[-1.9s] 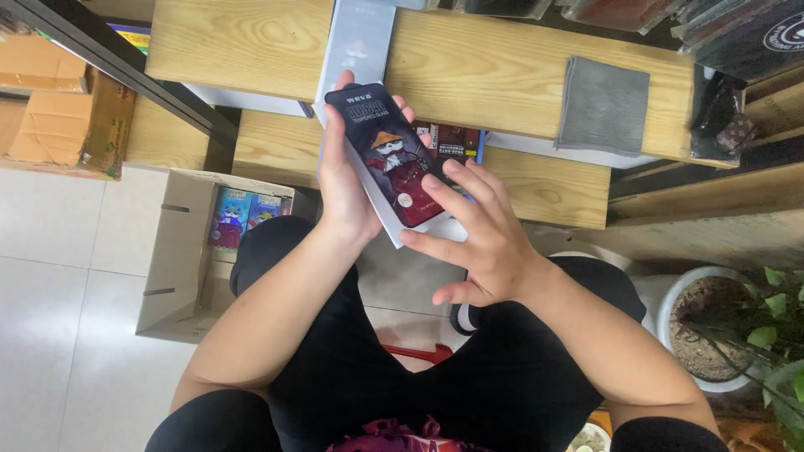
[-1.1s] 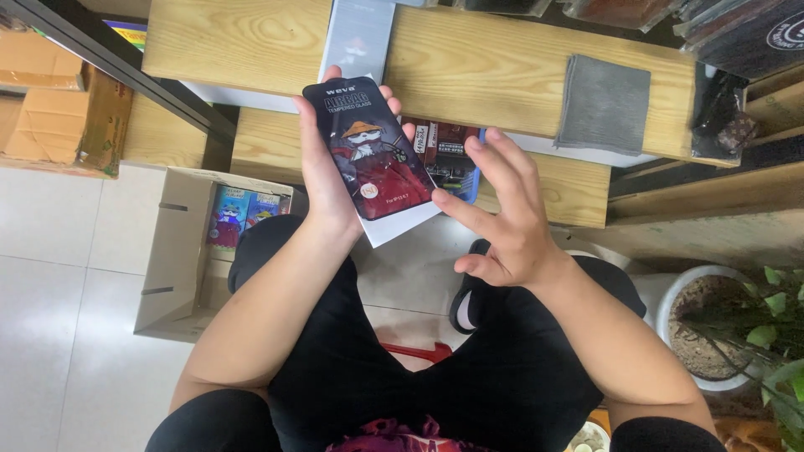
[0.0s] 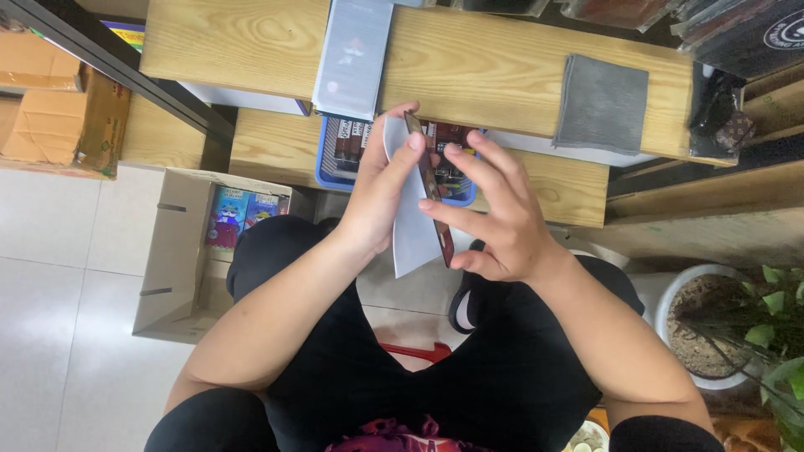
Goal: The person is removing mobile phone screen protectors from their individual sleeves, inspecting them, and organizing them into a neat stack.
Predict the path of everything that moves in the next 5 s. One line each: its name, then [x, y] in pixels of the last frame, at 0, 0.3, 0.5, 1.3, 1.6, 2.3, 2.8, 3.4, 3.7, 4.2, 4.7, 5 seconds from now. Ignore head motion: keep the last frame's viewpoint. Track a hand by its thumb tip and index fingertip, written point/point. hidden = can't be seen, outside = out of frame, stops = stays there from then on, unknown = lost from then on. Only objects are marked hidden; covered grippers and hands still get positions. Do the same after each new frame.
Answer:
screen protector with cartoon print: [430, 188] [459, 201] [464, 208] [490, 184] [517, 175] [516, 180] [548, 160] [560, 137] [549, 139] [469, 157] [429, 195] [407, 199]
white translucent sleeve: [410, 207] [430, 211] [434, 212] [425, 185] [411, 173] [417, 170] [426, 154] [444, 166] [446, 168] [446, 179] [429, 195] [407, 199]
left hand: [417, 133]/[415, 108] [462, 192]/[459, 121] [488, 219]/[474, 123] [422, 149]/[424, 131] [405, 136]/[413, 157] [419, 148]/[417, 158] [425, 156]/[419, 161] [427, 173]/[438, 165] [428, 175]/[438, 166] [445, 181]/[448, 183] [436, 148]/[437, 163] [376, 113]/[400, 130]
right hand: [459, 268]/[422, 206] [483, 242]/[448, 173] [494, 230]/[465, 155] [534, 146]/[473, 122] [582, 132]/[484, 132] [578, 137]/[480, 135] [629, 144]/[547, 98] [650, 119]/[615, 84] [634, 120]/[602, 90] [497, 163]/[502, 113] [440, 202]/[444, 162] [401, 252]/[396, 260]

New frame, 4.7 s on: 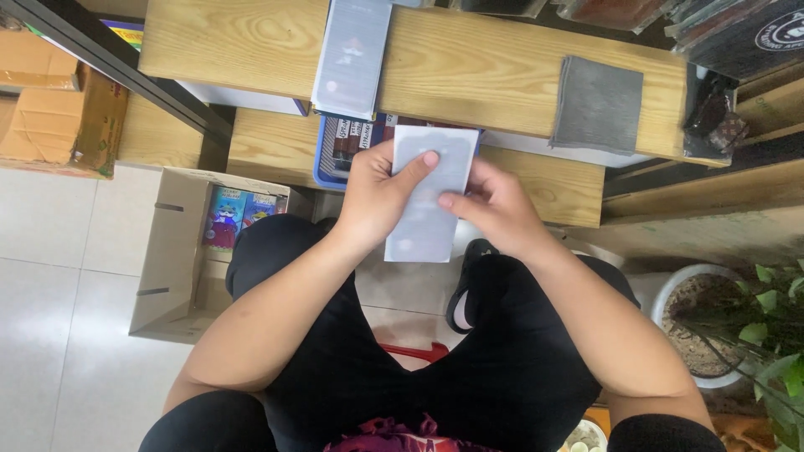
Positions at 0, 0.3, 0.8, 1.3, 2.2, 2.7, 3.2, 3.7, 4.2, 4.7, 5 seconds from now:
screen protector with cartoon print: [428, 193] [407, 197] [449, 197] [449, 198] hidden hidden hidden hidden hidden hidden hidden
white translucent sleeve: [428, 193] [407, 197] [449, 197] [449, 198] hidden hidden hidden hidden hidden hidden hidden
stack of sleeved screen protectors: [350, 55] [350, 55] [350, 55] [350, 55] [361, 49] [353, 40] [354, 46] [489, 91] [499, 60] [498, 65] [486, 67]
left hand: [435, 147]/[436, 162] [376, 111]/[399, 129] [442, 161]/[437, 176] [464, 188]/[445, 163] [365, 43]/[342, 28] [371, 70]/[335, 27] [370, 74]/[333, 25] [486, 129]/[446, 51] [489, 107]/[454, 35] [495, 113]/[457, 39] [472, 89]/[451, 40]
right hand: [440, 200]/[443, 161] [401, 250]/[395, 258] [452, 179]/[441, 202] [517, 116]/[496, 139] [479, 142]/[468, 152] [471, 157]/[466, 165] [470, 148]/[463, 151] [483, 107]/[483, 94] [491, 79]/[503, 39] [482, 89]/[509, 48] [477, 97]/[499, 56]

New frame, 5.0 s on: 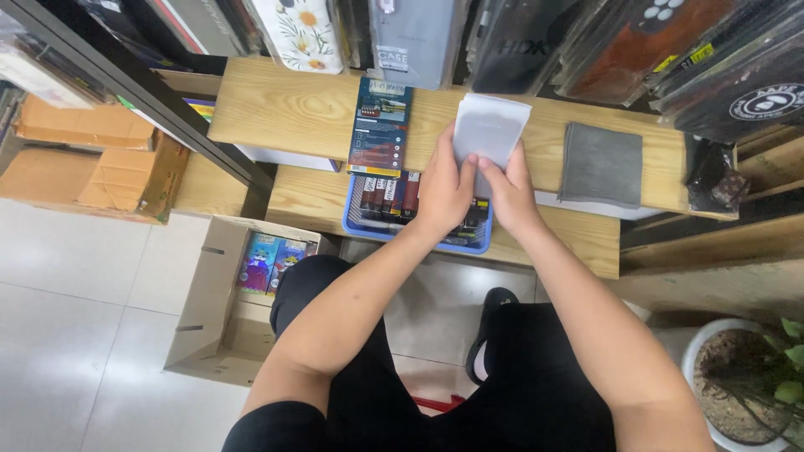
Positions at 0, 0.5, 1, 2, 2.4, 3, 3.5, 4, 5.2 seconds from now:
stack of sleeved screen protectors: [487, 138] [440, 242] [426, 245] [441, 232] [445, 231] [446, 224] [446, 218] [450, 213] [448, 205]
left hand: [478, 154]/[459, 116] [437, 235]/[441, 207] [434, 243]/[457, 219] [428, 231]/[447, 220] [438, 233]/[447, 218] [424, 221]/[439, 209] [421, 219]/[429, 200] [413, 215]/[426, 196] [401, 211]/[414, 188]
right hand: [483, 159]/[501, 126] [441, 272]/[436, 290] [437, 279]/[427, 298] [452, 265]/[433, 279] [456, 263]/[437, 278] [461, 258]/[440, 273] [465, 254]/[442, 268] [474, 249]/[449, 263] [484, 242]/[458, 246]

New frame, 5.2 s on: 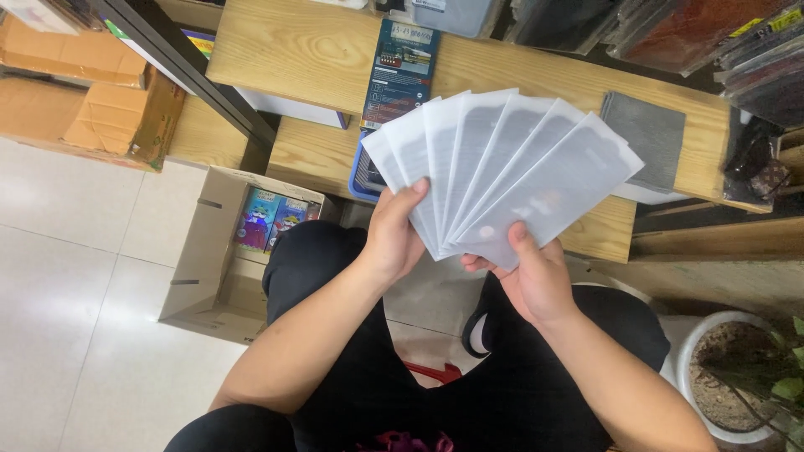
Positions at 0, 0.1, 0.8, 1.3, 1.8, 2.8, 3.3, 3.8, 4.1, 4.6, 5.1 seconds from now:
stack of sleeved screen protectors: [495, 173] [501, 169] [492, 112] [530, 78] [526, 90] [480, 127] [532, 157] [560, 157] [540, 180] [615, 180] [573, 218]
dark blue tempered glass box: [401, 73] [401, 73] [401, 73] [401, 73] [401, 73] [401, 73] [401, 73] [468, 140] [477, 198] [458, 229] [466, 242]
left hand: [429, 176]/[445, 151] [420, 173]/[441, 145] [501, 135]/[467, 79] [513, 92]/[520, 61] [522, 112]/[516, 65] [517, 154]/[477, 117] [469, 123]/[435, 78] [466, 209]/[436, 135] [491, 276]/[464, 177] [444, 240]/[449, 199] [454, 250]/[461, 211]
right hand: [520, 219]/[488, 220] [523, 217]/[492, 218] [503, 152]/[513, 144] [516, 92]/[534, 75] [512, 115]/[534, 83] [485, 161]/[497, 157] [519, 172]/[525, 179] [546, 159]/[538, 158] [528, 190]/[516, 186] [595, 208]/[580, 175] [526, 236]/[532, 205]

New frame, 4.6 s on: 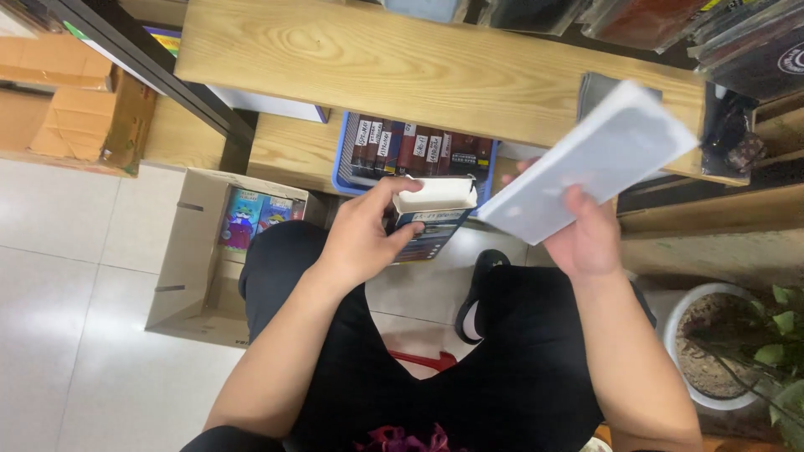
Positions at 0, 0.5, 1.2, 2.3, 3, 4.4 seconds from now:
stack of sleeved screen protectors: [584, 163] [544, 205] [542, 211] [489, 242] [455, 211] hidden
dark blue tempered glass box: [430, 221] [438, 234] [430, 228] [445, 224] [448, 218] [466, 261]
left hand: [416, 233]/[418, 191] [426, 243]/[431, 203] [419, 239]/[424, 215] [422, 231]/[425, 228] [419, 232]/[405, 215] [448, 212]/[449, 180]
right hand: [565, 194]/[550, 159] [499, 225]/[503, 193] [507, 229]/[507, 201] [475, 227]/[481, 215] [471, 220]/[484, 206] [496, 217]/[505, 188]

